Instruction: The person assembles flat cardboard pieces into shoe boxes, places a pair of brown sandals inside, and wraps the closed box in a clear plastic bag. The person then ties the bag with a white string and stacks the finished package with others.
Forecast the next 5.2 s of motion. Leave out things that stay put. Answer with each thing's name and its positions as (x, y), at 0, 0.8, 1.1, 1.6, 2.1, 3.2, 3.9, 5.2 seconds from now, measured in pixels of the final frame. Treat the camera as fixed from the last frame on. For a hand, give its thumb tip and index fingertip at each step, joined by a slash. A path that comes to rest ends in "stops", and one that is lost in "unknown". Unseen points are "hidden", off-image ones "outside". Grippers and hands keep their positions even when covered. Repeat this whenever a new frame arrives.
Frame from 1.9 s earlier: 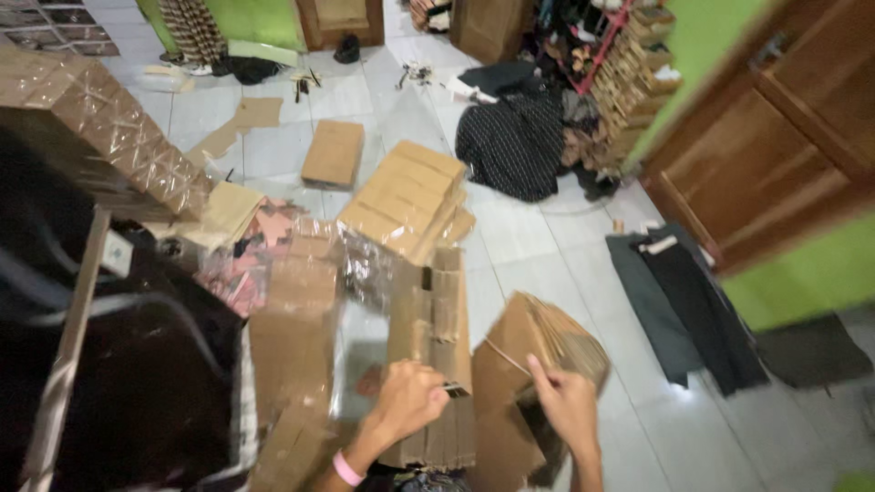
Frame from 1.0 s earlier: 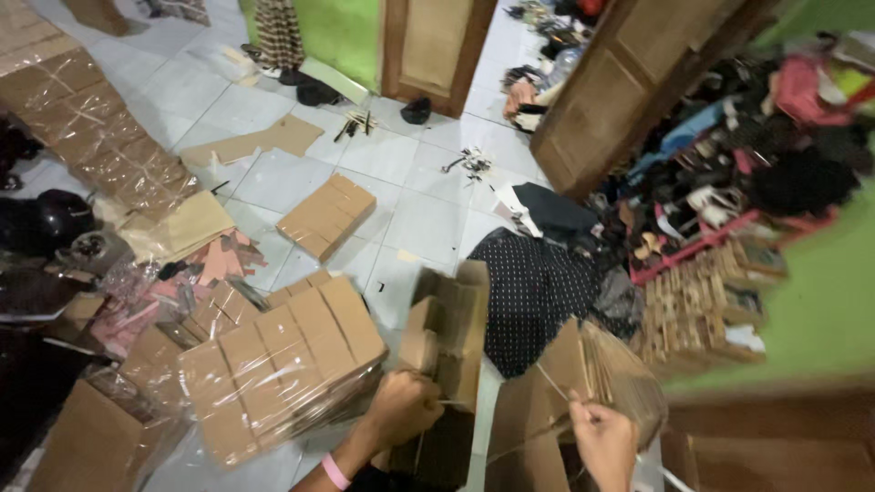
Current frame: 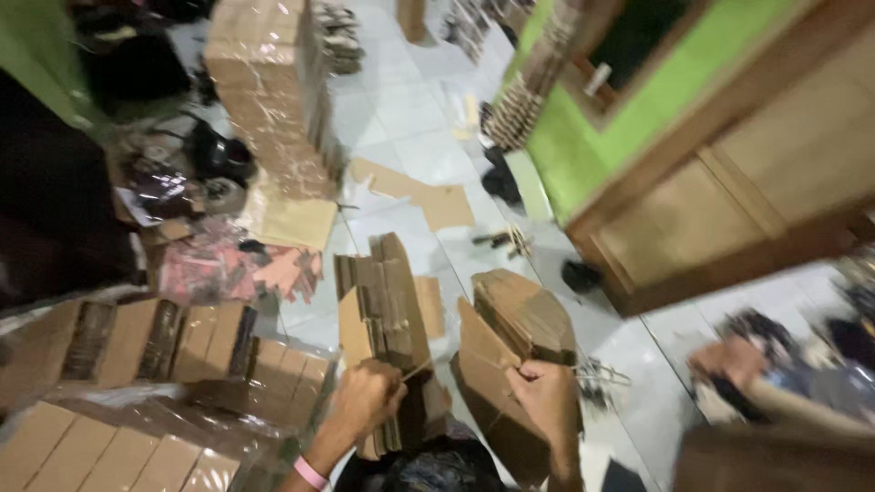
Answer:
cross-strapped bundle of flat cardboard: (386, 342) (408, 175) (411, 128) (408, 65) (381, 122) (370, 169) (375, 141) (375, 141)
loosely string-tied bundle of flat cardboard: (513, 362) (494, 243) (491, 192) (476, 129) (447, 166) (464, 157) (452, 159) (439, 150)
left hand: (402, 386)/(390, 386) (425, 253)/(411, 256) (421, 201)/(413, 204) (423, 145)/(416, 150) (391, 169)/(386, 173) (348, 221)/(341, 223) (409, 149)/(402, 147) (420, 155)/(421, 150)
right hand: (504, 359)/(518, 376) (496, 243)/(505, 254) (499, 164)/(511, 179) (476, 89)/(488, 100) (438, 135)/(443, 137) (390, 175)/(398, 163) (486, 156)/(488, 162) (463, 162)/(473, 153)

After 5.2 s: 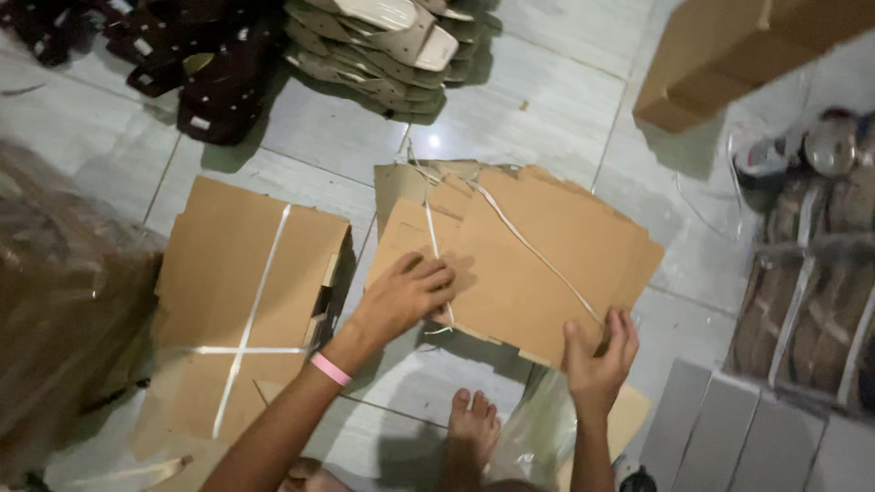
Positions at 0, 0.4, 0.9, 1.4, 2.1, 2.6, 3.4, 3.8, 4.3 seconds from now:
loosely string-tied bundle of flat cardboard: (513, 260) (493, 248) (493, 255) (492, 247) (501, 253) (496, 246) (497, 268) stops
foldable cardboard shoe box: hidden hidden hidden (533, 255) (551, 267) (519, 254) outside stops
black pen: (164, 443) (164, 443) (164, 443) (164, 443) (164, 443) (164, 443) (164, 443) (166, 451) (282, 415)
left hand: (444, 306)/(449, 291) (436, 314)/(437, 296) (384, 330)/(411, 317) (396, 338)/(406, 326) (481, 316)/(420, 245) (466, 292)/(489, 259) (271, 363)/(260, 358) (206, 459)/(175, 467) (359, 487)/(353, 481)
right hand: (570, 330)/(609, 313) (586, 277)/(605, 269) (586, 280)/(615, 276) (611, 271)/(626, 264) (664, 306)/(613, 270) (502, 296)/(509, 271) (457, 385)/(439, 366) (415, 435)/(395, 423) (410, 454)/(385, 403)

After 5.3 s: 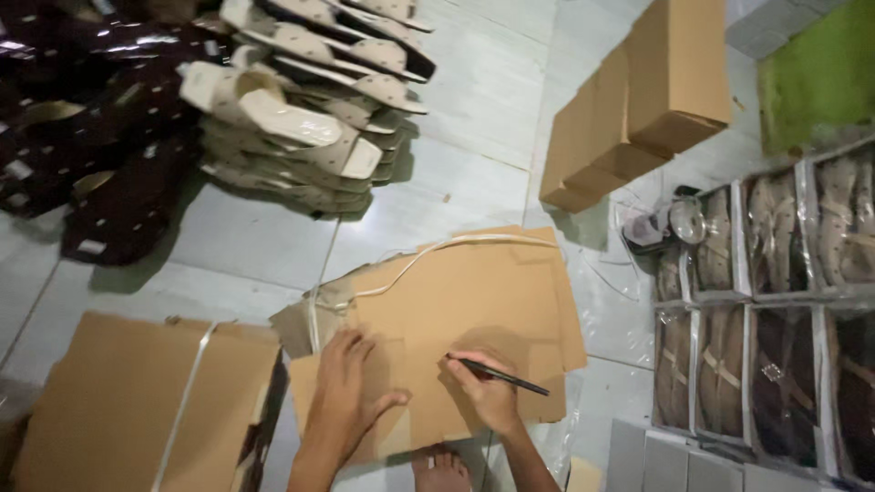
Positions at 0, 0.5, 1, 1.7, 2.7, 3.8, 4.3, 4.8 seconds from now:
foldable cardboard shoe box: (444, 348) (437, 353) (469, 322) (409, 316) (420, 309) (427, 306) (431, 302) (437, 303)
black pen: (500, 376) (505, 365) (508, 358) (469, 352) (475, 348) (473, 366) (477, 360) (483, 358)
left hand: (406, 400)/(367, 342) (397, 398)/(366, 377) (383, 347)/(360, 326) (399, 355)/(391, 333) (400, 355)/(387, 336) stops
right hand: (455, 359)/(456, 352) (457, 351)/(464, 344) (459, 343)/(469, 350) (437, 347)/(451, 357) (439, 346)/(453, 357) (437, 353)/(452, 365) (442, 353)/(454, 364) (445, 352)/(457, 363)

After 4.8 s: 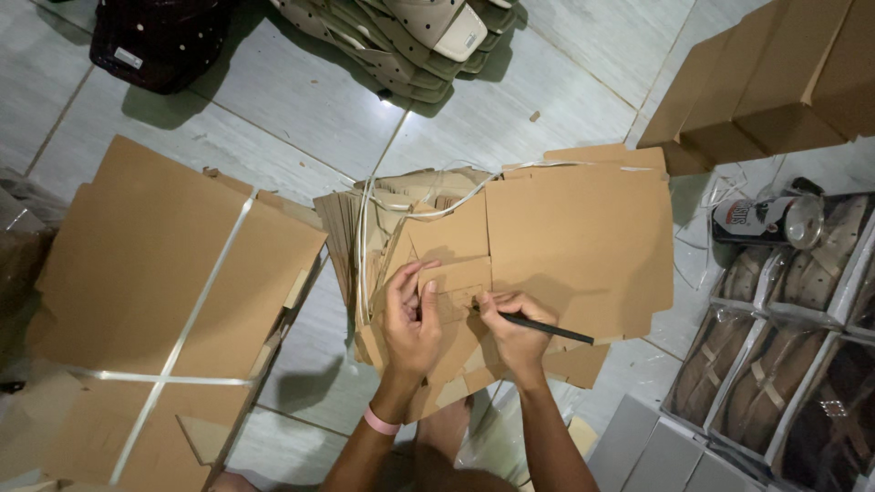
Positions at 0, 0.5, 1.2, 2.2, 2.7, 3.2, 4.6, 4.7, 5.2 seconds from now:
foldable cardboard shoe box: (530, 269) (529, 271) (535, 269) (531, 267) (531, 269) (531, 270) (486, 82) (575, 136) hidden
left hand: (433, 286)/(417, 262) (438, 285)/(425, 256) (459, 354)/(422, 255) (455, 354)/(420, 255) (454, 356)/(419, 258) (454, 354)/(419, 256) (92, 428)/(90, 344) (238, 491)/(190, 380) unknown
right hand: (482, 295)/(492, 311) (485, 295)/(495, 311) (484, 294)/(493, 309) (484, 292)/(496, 309) (487, 290)/(498, 307) (485, 293)/(496, 309) (541, 448)/(534, 337) (602, 429)/(588, 338) unknown

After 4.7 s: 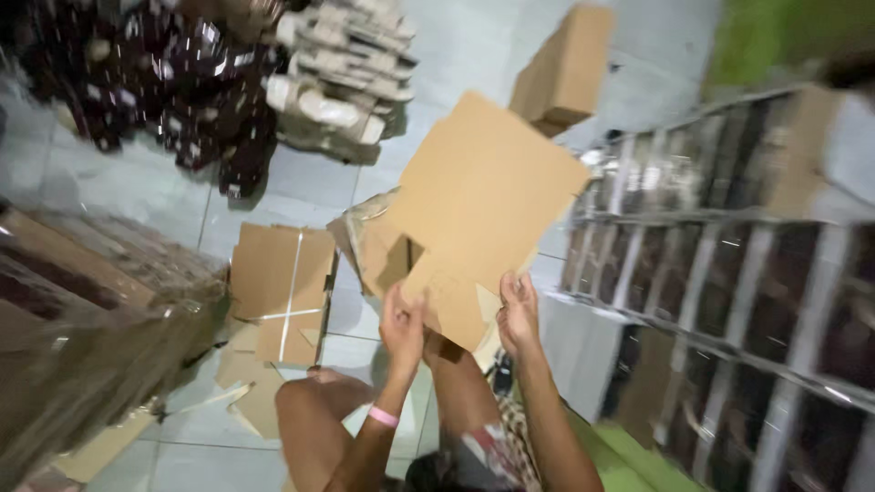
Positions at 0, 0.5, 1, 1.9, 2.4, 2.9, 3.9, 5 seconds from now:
foldable cardboard shoe box: (481, 212) (628, 142) outside outside outside outside outside outside
left hand: (419, 298)/(400, 283) (598, 51)/outside outside outside outside outside outside outside
right hand: (502, 283)/(504, 265) (637, 196)/(622, 172) outside outside outside outside outside outside

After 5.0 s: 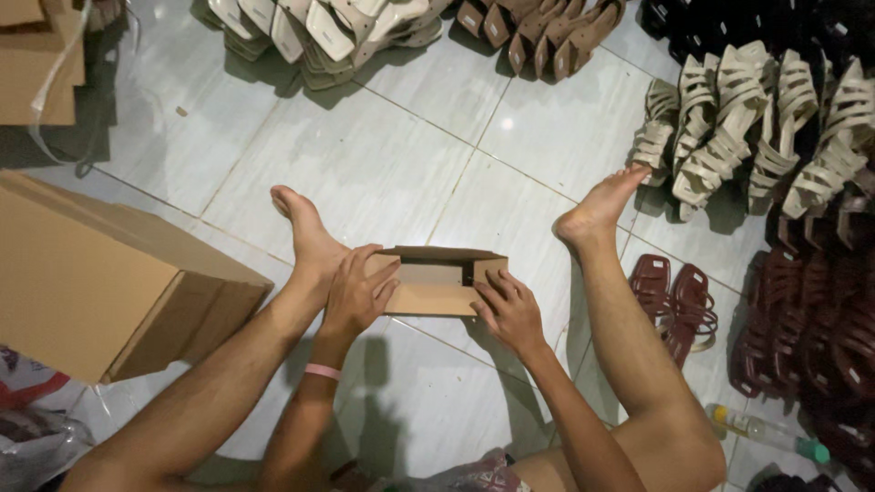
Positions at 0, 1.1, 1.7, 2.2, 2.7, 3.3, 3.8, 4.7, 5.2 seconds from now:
foldable cardboard shoe box: (435, 282) (450, 316) (459, 321) (465, 291) (465, 262) (477, 271) stops
pair of brown strappy sandals: (674, 301) (674, 301) (674, 301) (674, 301) (674, 301) (686, 291) (746, 241) (531, 335) (527, 339)
left hand: (396, 281)/(397, 261) (396, 302)/(412, 291) (423, 315)/(413, 301) (374, 257)/(369, 243) (392, 212)/(397, 229) (355, 269)/(361, 269) (394, 281)/(399, 269) (478, 373)/(496, 354) (477, 368)/(495, 352)
right hand: (477, 303)/(480, 284) (497, 277)/(493, 279) (485, 312)/(490, 280) (516, 313)/(547, 275) (520, 311)/(515, 306) (653, 305)/(686, 286) (755, 298)/(748, 276) (537, 371)/(552, 367) (533, 380)/(531, 359)

